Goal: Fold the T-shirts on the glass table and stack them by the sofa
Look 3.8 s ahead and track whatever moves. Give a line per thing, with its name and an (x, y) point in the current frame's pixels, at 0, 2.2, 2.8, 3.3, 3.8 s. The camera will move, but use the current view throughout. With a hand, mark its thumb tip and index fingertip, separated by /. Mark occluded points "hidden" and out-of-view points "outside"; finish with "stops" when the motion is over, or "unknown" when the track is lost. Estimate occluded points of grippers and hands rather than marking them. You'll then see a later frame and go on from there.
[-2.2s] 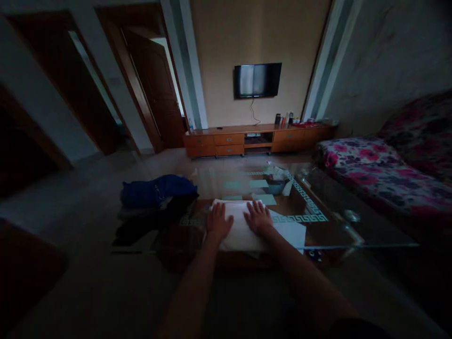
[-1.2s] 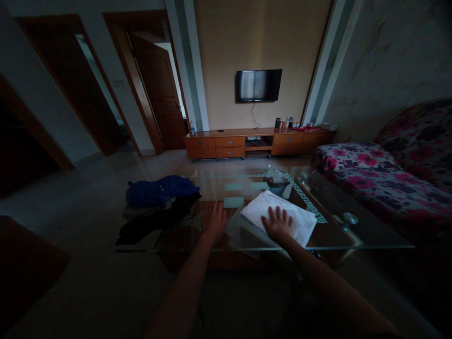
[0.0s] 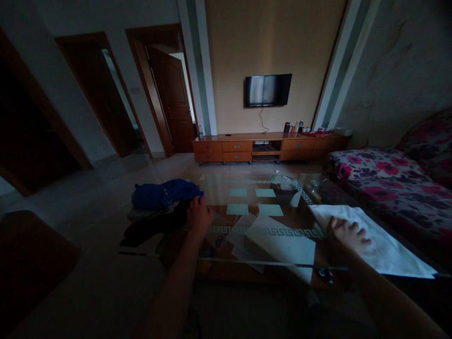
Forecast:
folded white T-shirt: (367, 239) (378, 247) stops
blue marathon T-shirt: (165, 194) (264, 244) (246, 214) (254, 235) (286, 246)
left hand: (209, 207)/(207, 198) (257, 218)/(257, 222) (227, 194)/(241, 193) (240, 204)/(248, 206) unknown
right hand: (335, 219)/(343, 221) (283, 218)/(274, 221) (289, 214)/(287, 203) (272, 226)/(267, 232) (301, 211)/(287, 212)

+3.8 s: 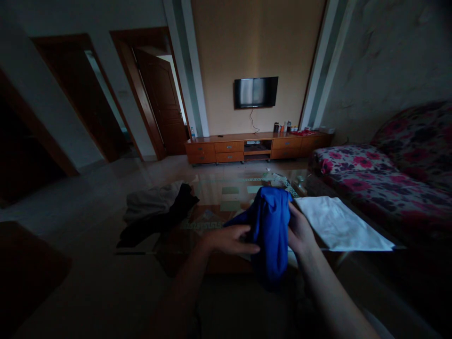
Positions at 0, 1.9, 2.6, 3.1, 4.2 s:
blue marathon T-shirt: (270, 231) (264, 227) (237, 228) (263, 238) (236, 234)
right hand: (283, 201)/(271, 203) (269, 210)/(265, 204) (252, 255)/(248, 249) (272, 206)/(265, 204) (250, 227)/(247, 222)

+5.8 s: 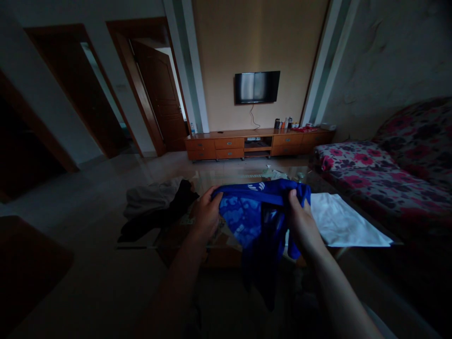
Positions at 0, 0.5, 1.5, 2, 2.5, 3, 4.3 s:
blue marathon T-shirt: (260, 224) (265, 235) (255, 243) (251, 243) (251, 239) (250, 239) (245, 242)
left hand: (225, 192)/(223, 188) (223, 191)/(223, 195) (207, 189)/(208, 193) (204, 189)/(202, 192) (199, 186)/(197, 200) (200, 188)/(198, 200) (169, 198)/(176, 195)
right hand: (292, 192)/(285, 191) (293, 201)/(299, 218) (297, 197)/(300, 178) (297, 197)/(299, 195) (300, 197)/(299, 194) (300, 197)/(301, 196) (326, 181)/(322, 172)

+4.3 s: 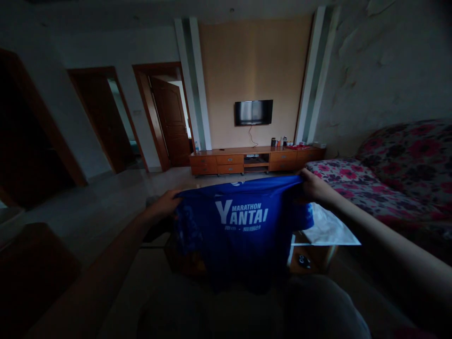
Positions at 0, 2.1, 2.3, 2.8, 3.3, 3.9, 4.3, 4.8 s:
blue marathon T-shirt: (242, 231) (250, 223) (250, 225) (246, 231) stops
right hand: (298, 187)/(295, 181) (262, 190)/(265, 185) (261, 207)/(262, 201) (261, 219)/(262, 211) stops

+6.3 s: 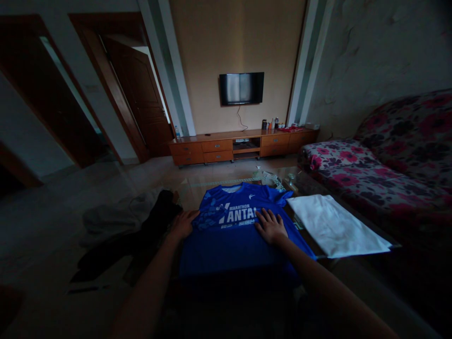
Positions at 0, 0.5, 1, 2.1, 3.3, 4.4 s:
left hand: (189, 227)/(198, 213) (218, 222)/(217, 211) (219, 224)/(218, 212) (220, 224)/(219, 212) (220, 224)/(219, 212) (223, 222)/(218, 209)
right hand: (256, 223)/(258, 213) (256, 222)/(257, 212) (293, 212)/(296, 205) (281, 185)/(283, 184) (265, 218)/(260, 202) (256, 207)/(256, 199)

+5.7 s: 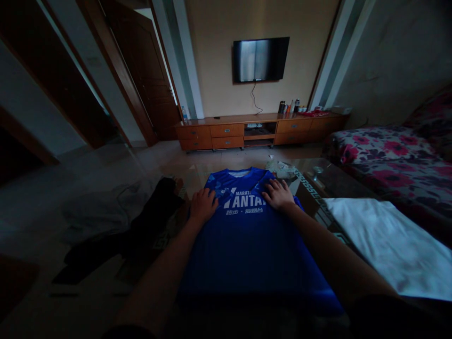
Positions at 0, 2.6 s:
blue marathon T-shirt: (249, 235) (253, 264)
right hand: (263, 193)/(266, 185) (368, 276)/(353, 266)

